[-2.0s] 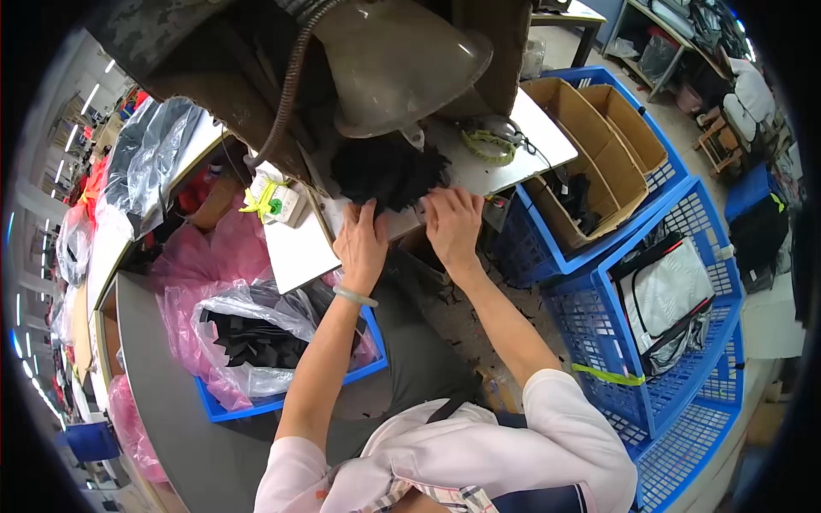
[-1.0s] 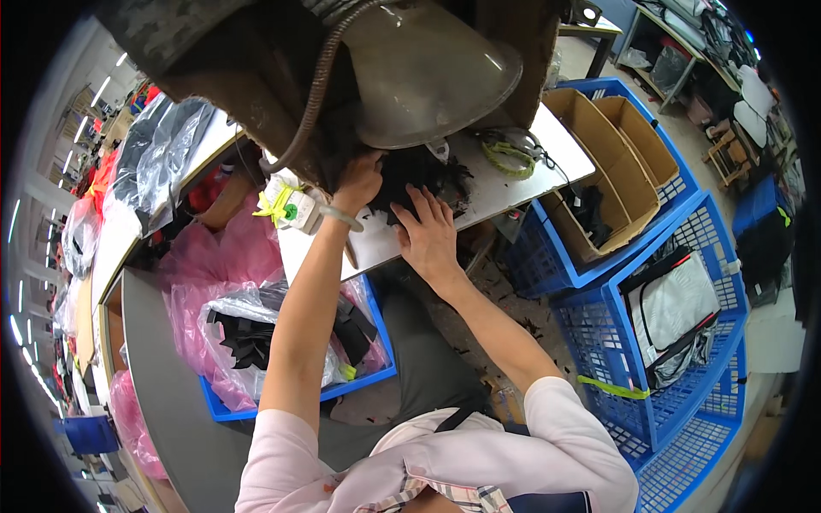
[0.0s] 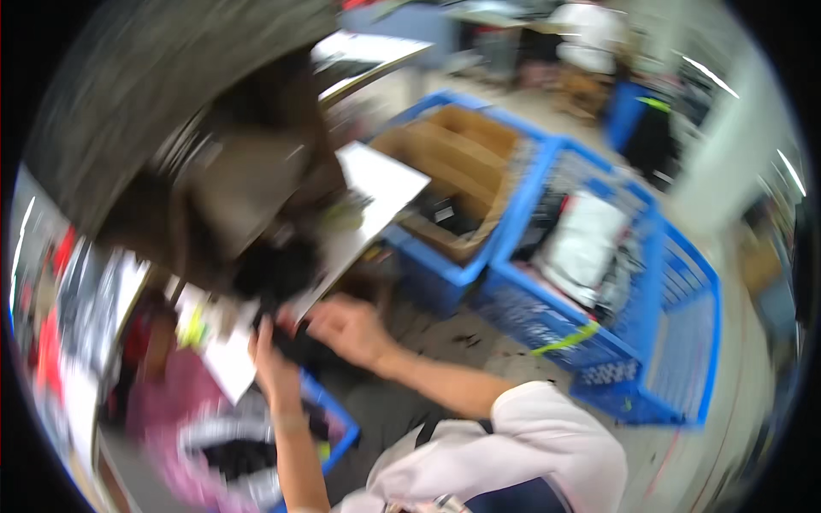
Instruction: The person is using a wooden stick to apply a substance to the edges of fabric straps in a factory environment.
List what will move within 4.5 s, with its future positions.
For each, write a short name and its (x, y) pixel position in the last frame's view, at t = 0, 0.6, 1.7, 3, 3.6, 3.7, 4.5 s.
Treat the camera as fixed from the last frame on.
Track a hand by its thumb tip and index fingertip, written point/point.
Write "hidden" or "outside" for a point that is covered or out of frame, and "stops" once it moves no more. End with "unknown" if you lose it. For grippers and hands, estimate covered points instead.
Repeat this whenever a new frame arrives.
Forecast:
black fabric sleeve: (290, 337) (342, 306) (344, 320) (279, 395) (306, 420) (304, 420) (267, 363)
left hand: (265, 321)/(272, 315) (326, 286)/(340, 279) (303, 326)/(323, 320) (296, 405)/(279, 395) (296, 415)/(298, 418) (295, 418)/(299, 423) (266, 388)/(277, 391)
right hand: (316, 330)/(318, 321) (369, 340)/(376, 341) (378, 305)/(375, 306) (298, 395)/(289, 390) (298, 402)/(315, 407) (293, 405)/(310, 410) (278, 384)/(284, 380)

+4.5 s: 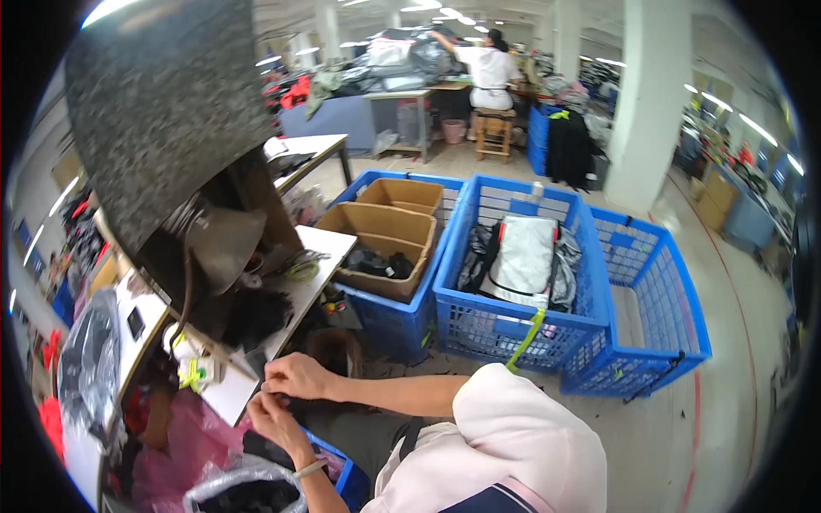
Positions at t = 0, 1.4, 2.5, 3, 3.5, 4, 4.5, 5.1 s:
black fabric sleeve: (260, 372) (256, 407) (241, 409) (235, 409) (235, 407) (236, 408) (240, 407) (239, 413)
left hand: (262, 395)/(271, 399) (248, 412)/(258, 416) (239, 417)/(234, 412) (237, 423)/(233, 412) (234, 426)/(230, 413) (237, 419)/(237, 408) (239, 418)/(239, 407) (234, 426)/(231, 408)
right hand: (271, 388)/(275, 386) (269, 402)/(244, 389) (250, 404)/(237, 394) (245, 410)/(237, 397) (243, 393)/(232, 381) (235, 387)/(236, 381) (241, 388)/(241, 381) (245, 403)/(240, 404)

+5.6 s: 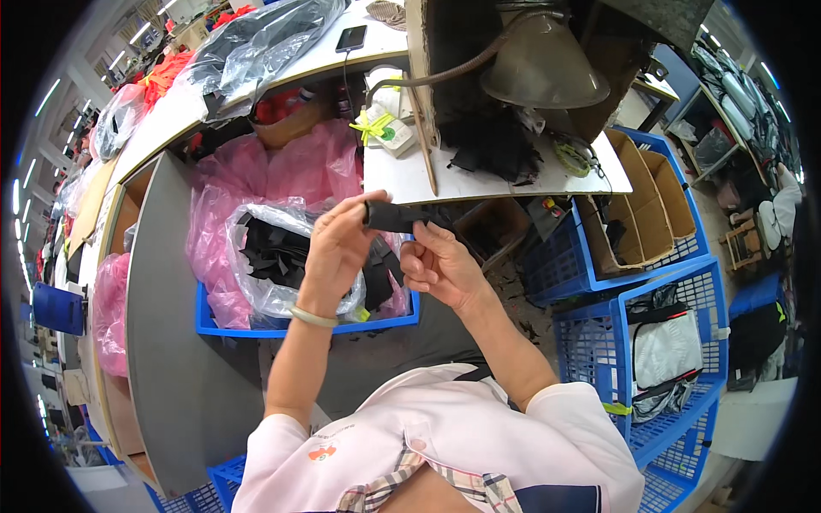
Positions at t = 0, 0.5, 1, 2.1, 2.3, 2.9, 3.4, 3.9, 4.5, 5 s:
black fabric sleeve: (395, 218) (375, 244) (359, 232) (362, 223) (359, 228) (355, 234) (341, 213) (344, 202) (320, 184) (312, 188)
wooden stick: (423, 141) (423, 141) (423, 141) (423, 141) (423, 141) (423, 141) (423, 141) (423, 141) (434, 193) (394, 245)
left hand: (360, 206)/(380, 192) (360, 206)/(369, 237) (380, 218)/(385, 242) (383, 218)/(399, 239) (324, 213)/(383, 215) (343, 198)/(358, 227) (358, 198)/(365, 219) (363, 189)/(363, 211) (301, 157)/(319, 170) (294, 159)/(311, 177)
right hand: (417, 228)/(407, 239) (400, 244)/(400, 290) (377, 245)/(372, 271) (396, 254)/(376, 251) (396, 222)/(387, 234) (378, 266)/(368, 241) (367, 244)/(351, 223) (371, 237)/(369, 230) (471, 256)/(465, 236) (476, 296)/(467, 281)

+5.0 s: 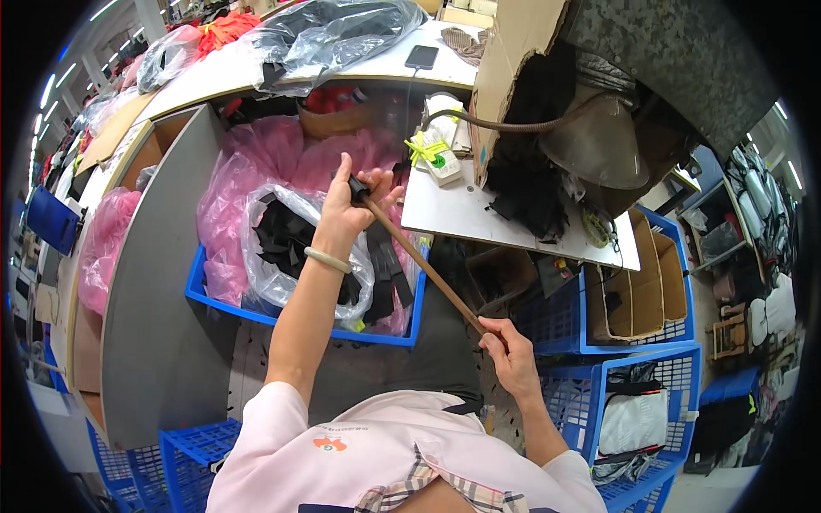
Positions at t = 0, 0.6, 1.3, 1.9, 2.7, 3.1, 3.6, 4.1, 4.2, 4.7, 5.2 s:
black fabric sleeve: (358, 191) (361, 177) (388, 181) (325, 171) (445, 265) (454, 286) (405, 333) (300, 326) (294, 324) (254, 275) (309, 302)
wooden stick: (427, 269) (424, 254) (413, 221) (413, 253) (470, 180) stops
long black webbing strap: hidden hidden hidden hidden hidden hidden hidden hidden (298, 245) (278, 249) (352, 294)
left hand: (348, 157)/(361, 181) (355, 137)/(368, 168) (381, 163)/(412, 199) (327, 147)/(341, 169) (413, 231)/(460, 282) (455, 315)/(455, 322) (417, 323)/(426, 339) (300, 310)/(314, 311) (295, 308)/(310, 309) (268, 262)/(269, 258) (332, 289)/(335, 301)
right hand: (488, 335)/(482, 320) (480, 319)/(473, 302) (450, 302)/(441, 287) (472, 328)/(466, 313) (456, 220)/(450, 224) (459, 246)/(465, 252) (409, 294)/(411, 299) (325, 261)/(325, 258) (313, 251)/(313, 248) (281, 245)/(284, 246) (354, 299)/(359, 289)

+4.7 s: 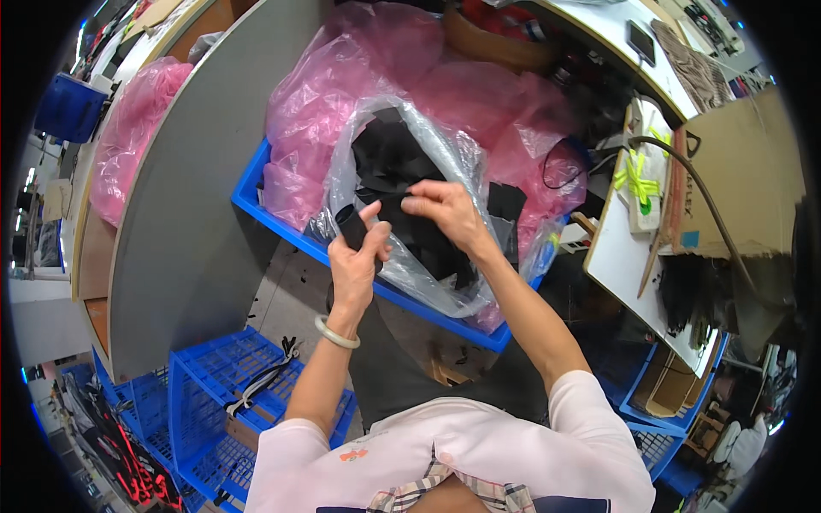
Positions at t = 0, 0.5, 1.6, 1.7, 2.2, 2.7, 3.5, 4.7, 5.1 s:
black fabric sleeve: (358, 237) (479, 373) (489, 348) (497, 349) (513, 353) (523, 322) (609, 350) (591, 348) (601, 340)
long black webbing strap: (400, 203) (527, 367) (529, 376) (539, 377) (545, 387) (521, 323) (596, 341) (584, 339) (596, 333)
left hand: (387, 228)/(386, 215) (503, 347)/(496, 356) (496, 307)/(515, 309) (504, 311)/(519, 310) (528, 315)/(527, 304) (541, 291)/(534, 283) (619, 325)/(615, 324) (573, 358)/(573, 353) (577, 356)/(577, 352)
right hand: (408, 202)/(409, 201) (520, 362)/(534, 355) (536, 388)/(548, 395) (539, 380)/(549, 385) (535, 382)/(547, 386) (497, 348)/(501, 321) (558, 383)/(582, 368) (599, 293)/(596, 292) (613, 269)/(611, 296)

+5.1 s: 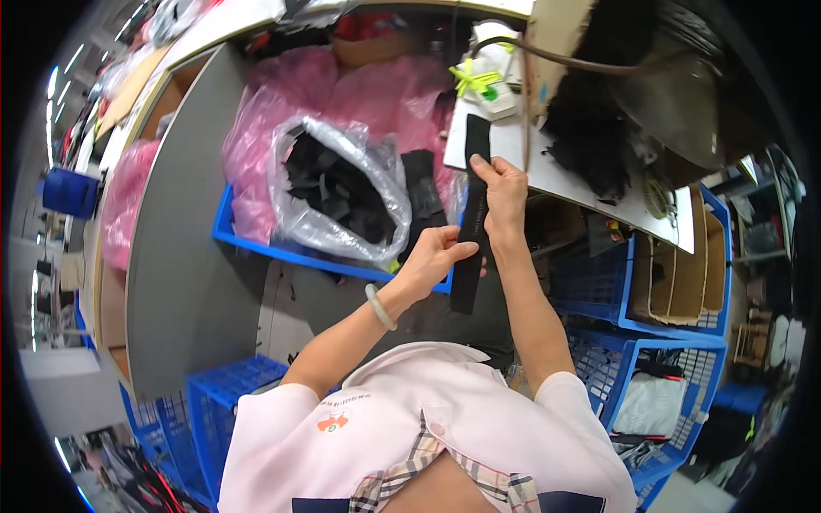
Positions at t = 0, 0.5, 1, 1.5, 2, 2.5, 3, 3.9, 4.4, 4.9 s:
black fabric sleeve: (476, 215) (421, 195) (431, 205) (436, 201) (436, 201) (436, 201) hidden hidden hidden hidden
long black webbing strap: (476, 215) (423, 197) (429, 201) (433, 201) (433, 201) (433, 201) hidden hidden hidden hidden
black fabric sleeve: hidden hidden hidden (595, 180) (557, 221) (528, 248) (521, 261) (518, 237) (519, 217) (531, 206)
left hand: (475, 247)/(478, 246) (431, 228)/(435, 232) (434, 208)/(434, 208) (431, 241)/(431, 237) (537, 223)/(537, 230) (524, 238)/(522, 251) (520, 251)/(522, 246) (513, 230)/(519, 226) (508, 221)/(510, 223) (512, 200)/(530, 202)
right hand: (471, 158)/(482, 181) (426, 168)/(431, 189) (461, 227)/(465, 221) (593, 180)/(608, 187) (563, 242)/(565, 250) (529, 296)/(531, 278) (542, 262)/(541, 254) (527, 238)/(531, 248) (531, 226)/(534, 222) (546, 213)/(552, 201)

